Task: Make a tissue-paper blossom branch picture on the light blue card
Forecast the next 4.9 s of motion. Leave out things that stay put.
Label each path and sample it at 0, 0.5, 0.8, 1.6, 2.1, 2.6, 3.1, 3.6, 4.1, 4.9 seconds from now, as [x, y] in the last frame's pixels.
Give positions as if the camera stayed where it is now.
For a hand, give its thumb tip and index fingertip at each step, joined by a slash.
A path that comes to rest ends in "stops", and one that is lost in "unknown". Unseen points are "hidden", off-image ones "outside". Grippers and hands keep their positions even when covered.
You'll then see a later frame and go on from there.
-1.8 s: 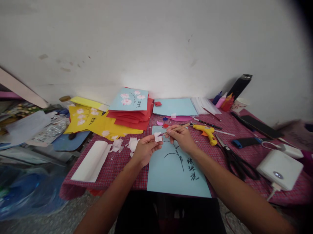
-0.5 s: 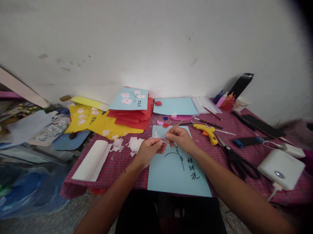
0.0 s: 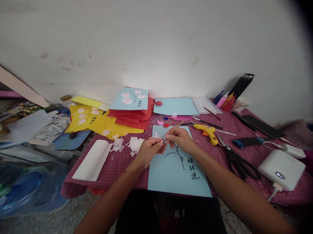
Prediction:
small pale pink tissue piece: [163, 141] [163, 142] [156, 150] stops
small pale pink tissue piece: hidden hidden hidden hidden hidden hidden [138, 141] [137, 141] [142, 137] [156, 137]
left hand: [164, 143]/[166, 142] [163, 144]/[164, 144] [153, 145]/[155, 144] [135, 149]/[137, 146] [134, 144]/[135, 149] [134, 144]/[140, 140] [136, 144]/[141, 139] [136, 142]/[138, 142] [143, 135]/[141, 136] [157, 135]/[154, 135]
right hand: [167, 137]/[167, 137] [167, 134]/[170, 138] [172, 128]/[174, 132] [170, 131]/[172, 135] [169, 131]/[172, 135] [169, 131]/[172, 135] [169, 131]/[172, 135] [169, 131]/[172, 136] [170, 130]/[172, 133] [167, 132]/[167, 136]

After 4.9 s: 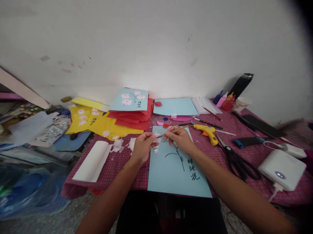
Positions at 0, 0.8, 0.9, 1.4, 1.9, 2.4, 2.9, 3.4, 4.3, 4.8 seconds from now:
small pale pink tissue piece: [156, 138] [157, 138] [159, 139] [162, 139] [163, 141] [162, 141] [159, 143] [156, 147] stops
left hand: [157, 135]/[154, 135] [158, 138]/[156, 134] [159, 138]/[157, 134] [161, 140]/[159, 136] [163, 142]/[161, 139] [163, 143]/[163, 140] [159, 143]/[159, 139] [136, 139]/[138, 137] [133, 146]/[135, 149] [133, 142]/[135, 144]
right hand: [166, 132]/[166, 136] [167, 133]/[167, 137] [166, 134]/[167, 137] [166, 134]/[167, 138] [165, 135]/[167, 138] [164, 136]/[166, 140] [171, 128]/[172, 133] stops

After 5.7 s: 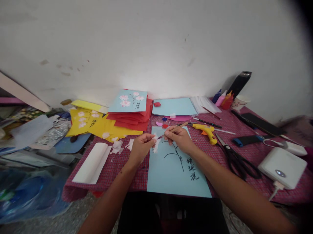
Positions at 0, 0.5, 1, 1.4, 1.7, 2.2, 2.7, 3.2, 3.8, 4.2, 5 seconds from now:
wooden-handled craft tool: [173, 130] [174, 134] [170, 139] [172, 137] [173, 136] [178, 136] [167, 143] [172, 137] [174, 133] [173, 132] [172, 130]
small pale pink tissue piece: hidden hidden hidden hidden hidden [163, 133] [164, 155] stops
left hand: [156, 140]/[156, 138] [158, 140]/[156, 140] [160, 140]/[158, 143] [160, 143]/[158, 144] [160, 143]/[157, 144] [158, 141]/[154, 143] [153, 138]/[150, 139] [162, 146]/[160, 142] [157, 139]/[156, 139] stops
right hand: [166, 132]/[167, 137] [166, 134]/[165, 132] [162, 142]/[163, 140] [164, 139]/[165, 139] [165, 137]/[167, 137] [167, 135]/[169, 134] [162, 149]/[163, 147] [163, 140]/[165, 138] [166, 133]/[161, 136] [166, 131]/[162, 136] [164, 135]/[164, 137]

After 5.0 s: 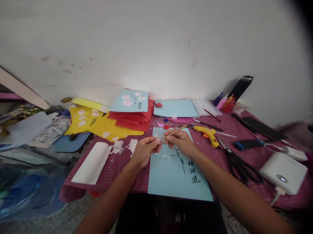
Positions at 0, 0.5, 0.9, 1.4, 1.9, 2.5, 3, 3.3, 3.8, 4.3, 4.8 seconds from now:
wooden-handled craft tool: [175, 132] [174, 133] [174, 133] [175, 131] [180, 128] [181, 128] [178, 130] [176, 131] stops
small pale pink tissue piece: [165, 157] [165, 157] [165, 157] [165, 157] [165, 157] [168, 157] [159, 140] [159, 140] [160, 141] stops
left hand: [159, 141]/[159, 141] [161, 142]/[161, 142] [161, 143]/[161, 142] [161, 143]/[160, 142] [155, 140]/[158, 135] [167, 158]/[168, 160] [159, 140]/[159, 142] [159, 141]/[159, 143] [161, 146]/[160, 143] stops
right hand: [167, 137]/[166, 139] [167, 137]/[167, 140] [167, 137]/[167, 139] [170, 132]/[170, 136] [176, 127]/[175, 130] [176, 126]/[175, 130] [173, 130]/[174, 133] [171, 132]/[171, 135] [170, 132]/[171, 134] [167, 138]/[166, 136] [168, 138]/[167, 138]

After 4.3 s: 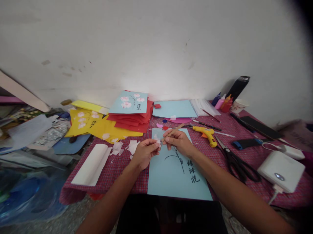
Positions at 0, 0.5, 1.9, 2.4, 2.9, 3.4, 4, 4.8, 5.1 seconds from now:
small pale pink tissue piece: hidden hidden hidden hidden [138, 146] [141, 140] [157, 143] stops
left hand: [160, 144]/[157, 143] [160, 145]/[159, 144] [155, 145]/[156, 143] [132, 146]/[133, 145] [135, 152]/[139, 151] [139, 142]/[140, 143] [158, 145]/[154, 146] [158, 148]/[159, 145] [158, 145]/[158, 143]
right hand: [166, 138]/[165, 137] [166, 139]/[165, 138] [171, 130]/[171, 135] [169, 131]/[171, 135] [169, 132]/[170, 136] [169, 132]/[169, 135] [169, 135]/[168, 137] [167, 136]/[167, 141] [167, 136]/[166, 140]

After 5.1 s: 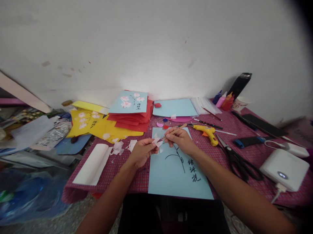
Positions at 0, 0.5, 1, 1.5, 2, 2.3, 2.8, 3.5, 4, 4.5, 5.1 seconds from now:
small pale pink tissue piece: [157, 142] [160, 143] [161, 145] [161, 143] [161, 145] [162, 143] [161, 151] stops
small pale pink tissue piece: hidden hidden hidden hidden hidden hidden hidden [134, 146] [137, 142] [154, 139] [155, 140]
left hand: [158, 144]/[158, 142] [158, 144]/[160, 142] [160, 146]/[161, 145] [160, 145]/[161, 144] [161, 147]/[163, 146] [161, 147]/[162, 146] [154, 150]/[158, 144] [133, 152]/[135, 155] [136, 142]/[136, 143] [155, 139]/[154, 139] [155, 141]/[154, 140]
right hand: [167, 135]/[166, 139] [165, 137]/[164, 139] [166, 140]/[164, 138] [165, 139]/[165, 139] [164, 138]/[166, 141] [163, 136]/[166, 142] [170, 129]/[172, 136] [168, 131]/[168, 135] stops

